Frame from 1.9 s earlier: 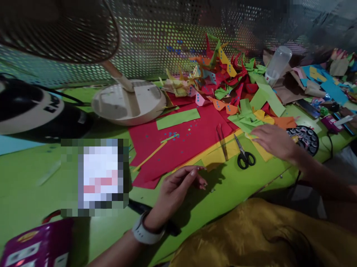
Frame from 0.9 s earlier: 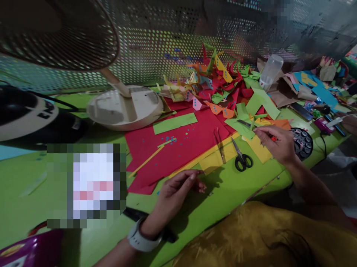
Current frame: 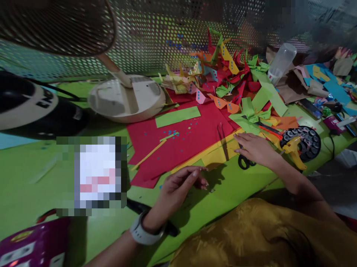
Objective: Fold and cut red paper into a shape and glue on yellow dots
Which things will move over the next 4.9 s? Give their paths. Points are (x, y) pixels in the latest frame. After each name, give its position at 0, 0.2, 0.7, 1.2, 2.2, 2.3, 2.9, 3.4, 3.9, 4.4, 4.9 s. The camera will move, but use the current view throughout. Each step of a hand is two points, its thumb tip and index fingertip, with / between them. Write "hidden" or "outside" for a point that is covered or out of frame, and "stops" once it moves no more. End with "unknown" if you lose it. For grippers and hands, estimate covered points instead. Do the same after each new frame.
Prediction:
metal tweezers: (224, 142) (224, 142) (224, 142) (223, 138) (221, 158) (219, 153) (219, 157) (214, 149) (219, 139) (220, 147) (219, 148)
left hand: (201, 171)/(205, 171) (202, 171)/(205, 171) (208, 173)/(209, 174) (208, 171)/(209, 172) (215, 149)/(212, 154) (219, 151)/(216, 154) (215, 155)/(210, 154) (164, 133)/(160, 137) (220, 177)/(219, 176) (225, 148)/(219, 148) (215, 136)/(210, 148)
right hand: (237, 150)/(233, 137) (238, 154)/(233, 143) (239, 155)/(234, 144) (222, 155)/(227, 154) (224, 166)/(228, 163) (223, 164)/(225, 160) (223, 167)/(227, 166) (225, 163)/(228, 162) (226, 155)/(228, 154) (226, 156)/(228, 155) (225, 159)/(232, 162)

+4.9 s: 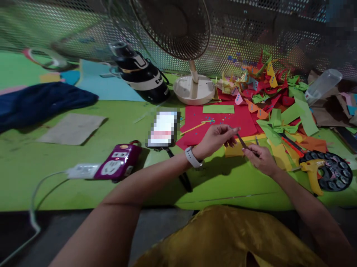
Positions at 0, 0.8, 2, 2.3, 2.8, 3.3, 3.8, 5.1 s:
metal tweezers: (241, 140) (238, 140) (260, 124) (264, 121) (262, 130) stops
left hand: (241, 128)/(234, 138) (234, 125)/(226, 133) (220, 166)/(222, 168) (218, 160)/(222, 162) (217, 161)/(217, 166) (230, 183)/(224, 185) (237, 186)/(226, 185) (230, 167)/(225, 171)
right hand: (242, 151)/(247, 158) (241, 152)/(245, 159) (256, 130)/(262, 134) (260, 128)/(265, 132) (260, 141)/(260, 139) (225, 188)/(238, 193) (232, 188)/(242, 195) (247, 159)/(245, 162)

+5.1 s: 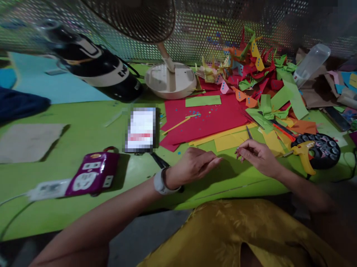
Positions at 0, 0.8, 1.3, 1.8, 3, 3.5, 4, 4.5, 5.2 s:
large red paper sheet: (205, 119) (205, 115) (205, 114) (207, 118) (200, 99) (225, 131) (218, 161) (229, 180) (228, 151)
left hand: (220, 162)/(216, 166) (201, 132)/(204, 128) (199, 128)/(200, 127) (202, 132)/(197, 114) unknown
right hand: (237, 151)/(237, 154) (235, 127)/(231, 124) (227, 126)/(224, 124) (226, 109)/(224, 109) (264, 77)/(257, 75) (277, 110)/(271, 100) (265, 154)/(250, 156) (271, 177)/(250, 174) (249, 153)/(250, 148)

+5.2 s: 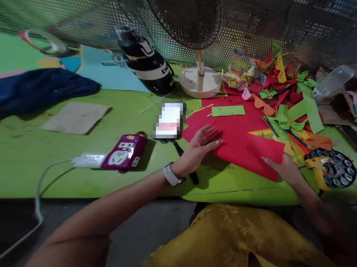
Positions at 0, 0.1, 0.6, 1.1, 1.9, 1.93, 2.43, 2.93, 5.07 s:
large red paper sheet: (247, 152) (247, 152) (247, 147) (243, 139) (241, 142) (241, 142) (242, 142) (240, 142) (231, 146)
left hand: (221, 141)/(216, 127) (222, 138)/(216, 126) (230, 138)/(224, 137) (222, 133)/(220, 129) (221, 133)/(215, 134) (221, 133)/(216, 133) (221, 133)/(218, 131) (222, 134)/(218, 133) (218, 128)/(210, 133)
right hand: (263, 158)/(263, 154) (263, 158)/(263, 155) (267, 152)/(269, 144) (267, 133)/(267, 128) (266, 135)/(266, 132) (265, 135)/(266, 132) (266, 135)/(265, 132) (265, 136)/(265, 133) (273, 135)/(262, 143)

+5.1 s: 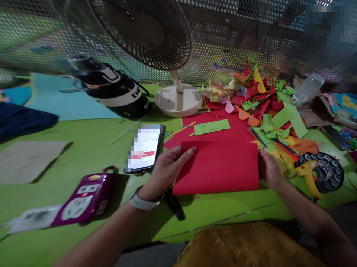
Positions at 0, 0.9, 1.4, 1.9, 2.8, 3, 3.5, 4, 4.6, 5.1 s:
large red paper sheet: (218, 168) (208, 154) (214, 161) (218, 168) (223, 168) (223, 167) (224, 168) (222, 166) (225, 169) (224, 171)
black-handled scissors: hidden (259, 155) (268, 151) (281, 154) stops
left hand: (201, 151)/(193, 157) (194, 143)/(188, 141) (202, 150)/(191, 155) (204, 153)/(199, 157) (203, 157)/(200, 158) (204, 157)/(201, 157) (205, 156)/(201, 157) (203, 156)/(200, 155) (205, 161)/(199, 163) (206, 159)/(193, 168)
right hand: (260, 148)/(251, 157) (266, 163)/(263, 157) (259, 150)/(259, 145) (247, 152)/(250, 151) (251, 150)/(251, 143) (252, 150)/(252, 146) (256, 155)/(253, 147) (254, 159)/(250, 143) (256, 148)/(256, 148) (268, 140)/(271, 134)

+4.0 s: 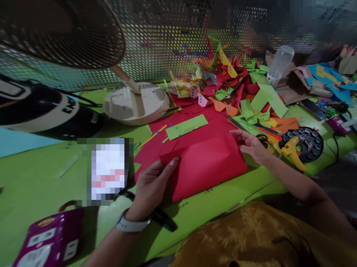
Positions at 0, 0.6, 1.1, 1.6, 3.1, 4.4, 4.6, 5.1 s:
large red paper sheet: (205, 165) (209, 168) (209, 169) (212, 166) (218, 170) (216, 174) stops
left hand: (180, 160)/(179, 160) (184, 165)/(180, 168) (184, 163)/(173, 175) (182, 160)/(173, 174) (185, 160)/(190, 154) (183, 160)/(190, 156) stops
right hand: (236, 150)/(230, 135) (236, 138)/(238, 138) (248, 126)/(250, 120) (236, 143)/(234, 139) (234, 142)/(235, 141) (232, 144)/(233, 141) (231, 144)/(233, 142) (232, 146)/(233, 144)

